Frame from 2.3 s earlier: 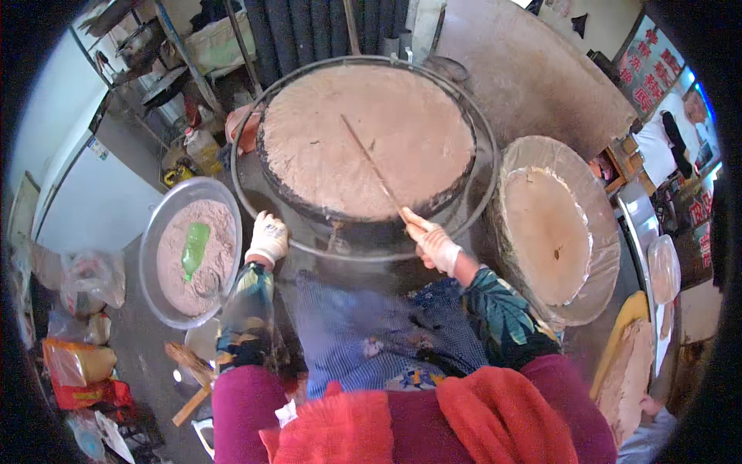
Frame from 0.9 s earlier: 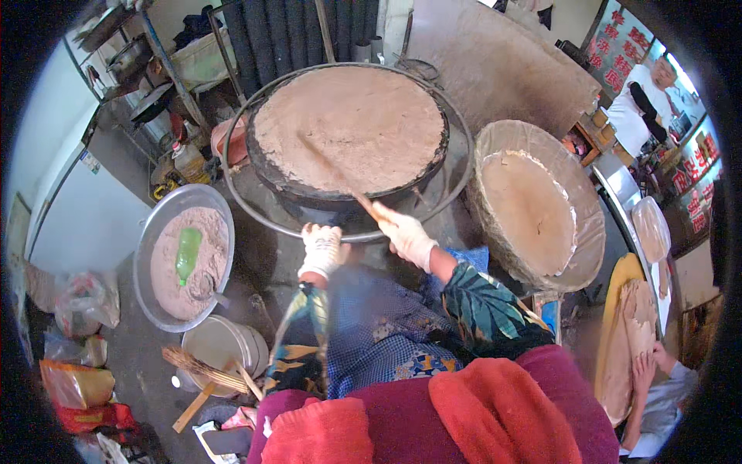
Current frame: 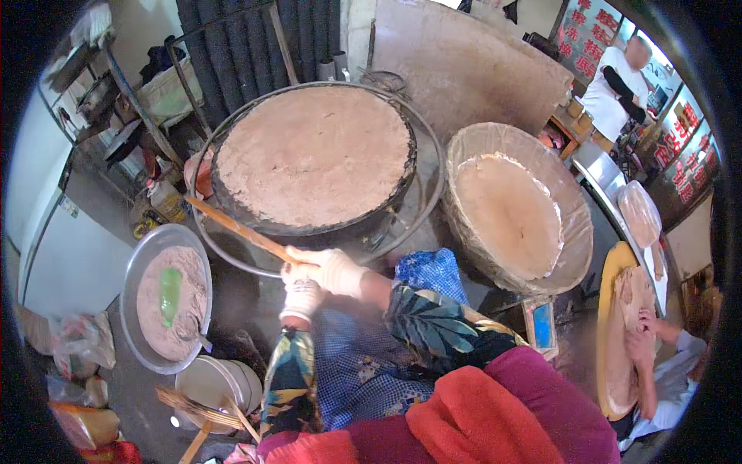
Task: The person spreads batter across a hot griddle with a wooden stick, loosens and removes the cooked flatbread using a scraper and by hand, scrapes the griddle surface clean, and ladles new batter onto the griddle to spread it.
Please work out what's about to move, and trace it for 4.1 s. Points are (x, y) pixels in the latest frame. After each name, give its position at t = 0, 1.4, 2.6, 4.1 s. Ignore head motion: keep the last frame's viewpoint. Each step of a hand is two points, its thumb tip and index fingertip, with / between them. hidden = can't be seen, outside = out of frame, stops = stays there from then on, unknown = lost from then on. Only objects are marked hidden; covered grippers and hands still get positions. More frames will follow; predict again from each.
short thin wooden stick: (243, 231) (231, 427) hidden hidden
long flat wooden stick: (245, 421) (226, 304) (354, 290) (450, 209)
left hand: (334, 273)/(330, 262) (414, 350)/(401, 336) (550, 399)/(563, 374) (477, 253)/(483, 209)
right hand: (319, 257)/(314, 243) (305, 332)/(287, 320) (531, 330)/(481, 291) (493, 325)/(493, 298)

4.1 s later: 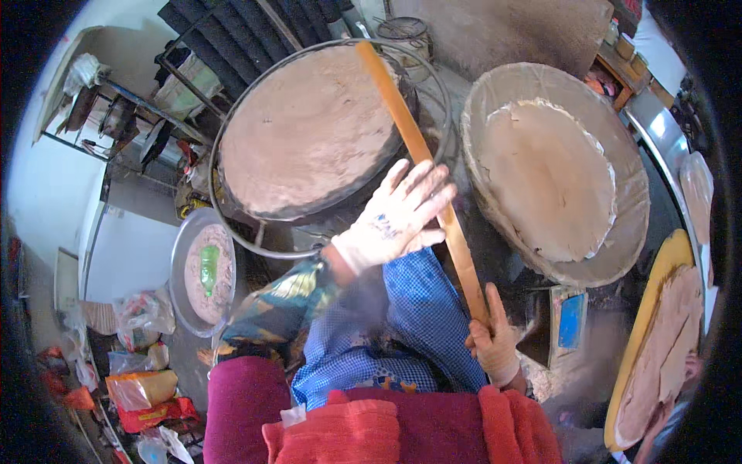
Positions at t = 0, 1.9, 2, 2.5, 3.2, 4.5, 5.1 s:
long flat wooden stick: (431, 180) (291, 223) (386, 180) (310, 216) (296, 225) (275, 236) (364, 181)
left hand: (441, 243)/(449, 187) (298, 234)/(273, 186) (385, 199)/(371, 135) (313, 221)/(293, 183) (334, 265)/(320, 256) (264, 235)/(245, 201) (360, 169)/(348, 135)
right hand: (473, 325)/(481, 290) (346, 286)/(343, 257) (402, 290)/(410, 259) (353, 277)/(349, 251) (353, 284)/(349, 260) (319, 281)/(314, 255) (402, 244)/(392, 234)

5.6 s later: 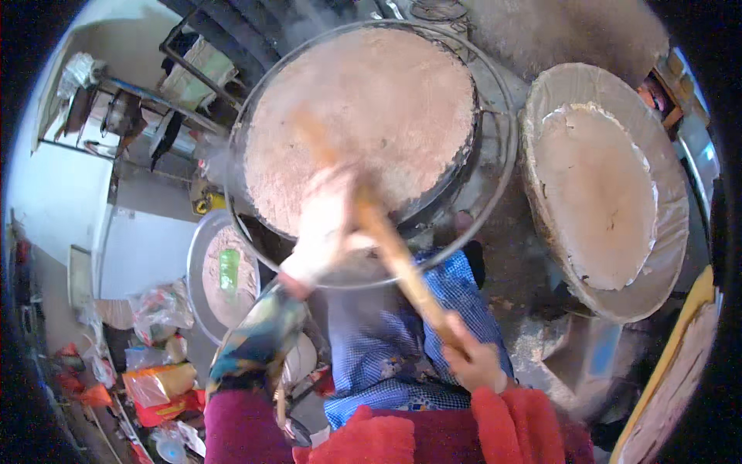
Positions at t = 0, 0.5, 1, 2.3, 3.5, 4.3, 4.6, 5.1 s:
long flat wooden stick: (385, 235) (385, 246) (333, 210) (368, 169) (332, 241) (361, 190) (327, 229) (426, 153)
large round flatbread: (359, 125) (359, 125) (338, 138) (353, 129) stops
round black griddle with metal ring: (361, 133) (361, 133) (345, 147) (356, 136) stops
left hand: (380, 250)/(357, 173) (382, 245)/(363, 189) (320, 288)/(306, 267) (352, 149)/(338, 116) (317, 225)/(298, 185) (351, 171)/(337, 135) (315, 218)/(289, 174) (413, 132)/(393, 107)
right hand: (445, 353)/(455, 314) (443, 350)/(437, 325) (385, 289)/(384, 258) (409, 225)/(400, 211) (385, 313)/(381, 284) (411, 268)/(400, 247) (385, 309)/(386, 274) (480, 228)/(460, 214)

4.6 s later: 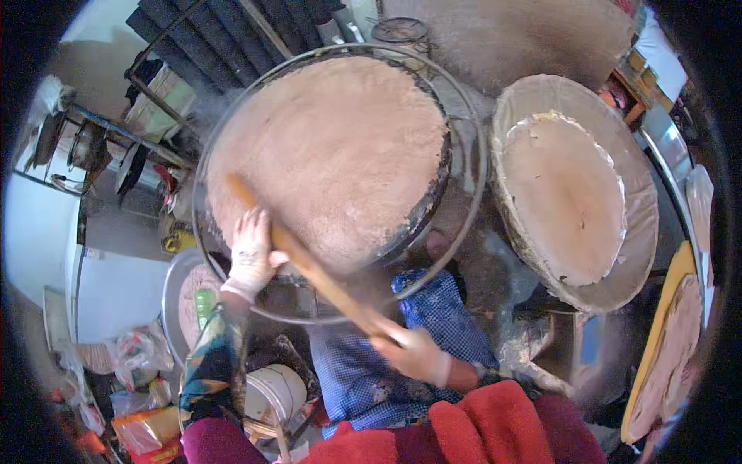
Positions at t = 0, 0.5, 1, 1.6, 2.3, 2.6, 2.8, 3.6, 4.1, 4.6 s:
long flat wooden stick: (308, 267) (407, 183) (295, 265) (425, 251) (313, 232) (309, 275) (368, 296) (312, 282) (398, 247) (277, 254)
left hand: (294, 256)/(263, 211) (385, 161)/(363, 136) (263, 253)/(238, 221) (416, 248)/(399, 197) (286, 313)/(274, 301) (331, 323)/(316, 312) (374, 331)/(336, 278) (300, 287)/(271, 245) (385, 240)/(366, 188) (262, 298)/(251, 270)
right hand: (376, 339)/(372, 305) (463, 252)/(441, 240) (344, 311)/(337, 290) (475, 363)/(460, 336) (363, 309)/(357, 282) (380, 353)/(373, 325) (451, 398)/(443, 372) (387, 358)/(379, 328) (445, 343)/(439, 318) (350, 315)/(353, 318)

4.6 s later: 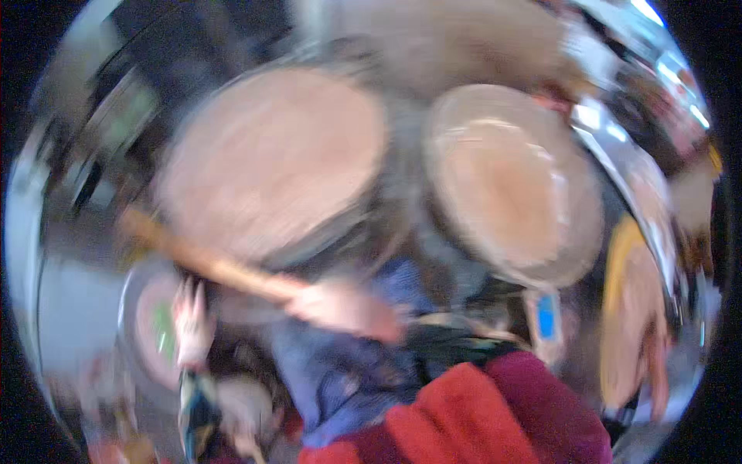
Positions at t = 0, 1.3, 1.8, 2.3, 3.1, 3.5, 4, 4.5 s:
long flat wooden stick: (220, 269) hidden hidden hidden (258, 461) stops
blue scraper: (545, 316) (545, 316) (545, 316) (535, 309) (528, 294) (297, 282) (289, 277) (293, 274)
left hand: (211, 314)/(198, 286) (357, 356)/(325, 329) (309, 356)/(285, 334) (319, 355)/(293, 335) (322, 356)/(296, 337) (303, 363)/(272, 347) (139, 310)/(124, 289) (202, 311)/(191, 296)
right hand: (297, 311)/(300, 316) outside (482, 344)/(504, 317) (505, 328)/(524, 313) (505, 306)/(506, 292) (322, 264)/(311, 255) (311, 254)/(309, 253) (300, 258)/(300, 252)

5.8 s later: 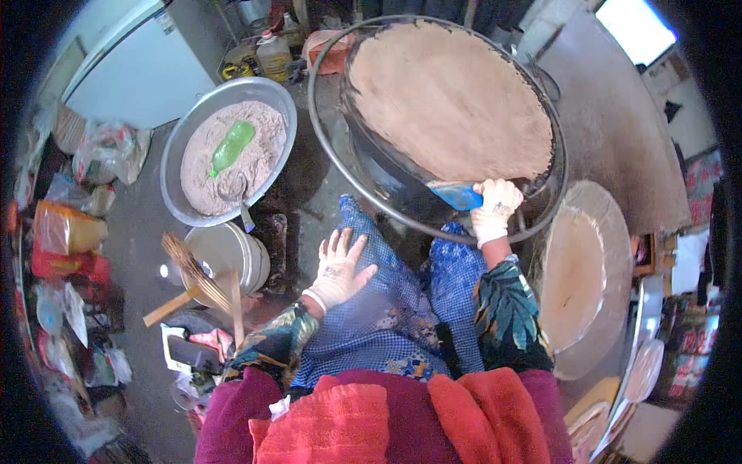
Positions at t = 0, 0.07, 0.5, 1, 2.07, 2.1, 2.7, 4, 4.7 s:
blue scraper: (459, 196) (454, 191) (428, 157) (409, 153) (388, 127) (385, 122) (391, 101) (402, 84) (527, 302)
large round flatbread: (450, 102) (450, 102) (457, 101) (455, 96) (472, 100) (465, 101) (459, 86) (472, 91) (498, 128)
left hand: (373, 270)/(362, 236) (373, 269)/(362, 235) (296, 170)/(277, 140) (284, 102)/(298, 84) (385, 276)/(382, 243) (370, 273)/(365, 239) (261, 142)/(254, 119) (392, 53)/(405, 40) (378, 181)/(385, 154)
right hand: (477, 190)/(480, 190) (473, 183)/(476, 184) (455, 166)/(444, 155) (436, 162)/(426, 148) (411, 143)/(414, 141) (405, 135)/(407, 131) (412, 123)/(412, 110) (419, 91)/(422, 82) (532, 307)/(534, 298)

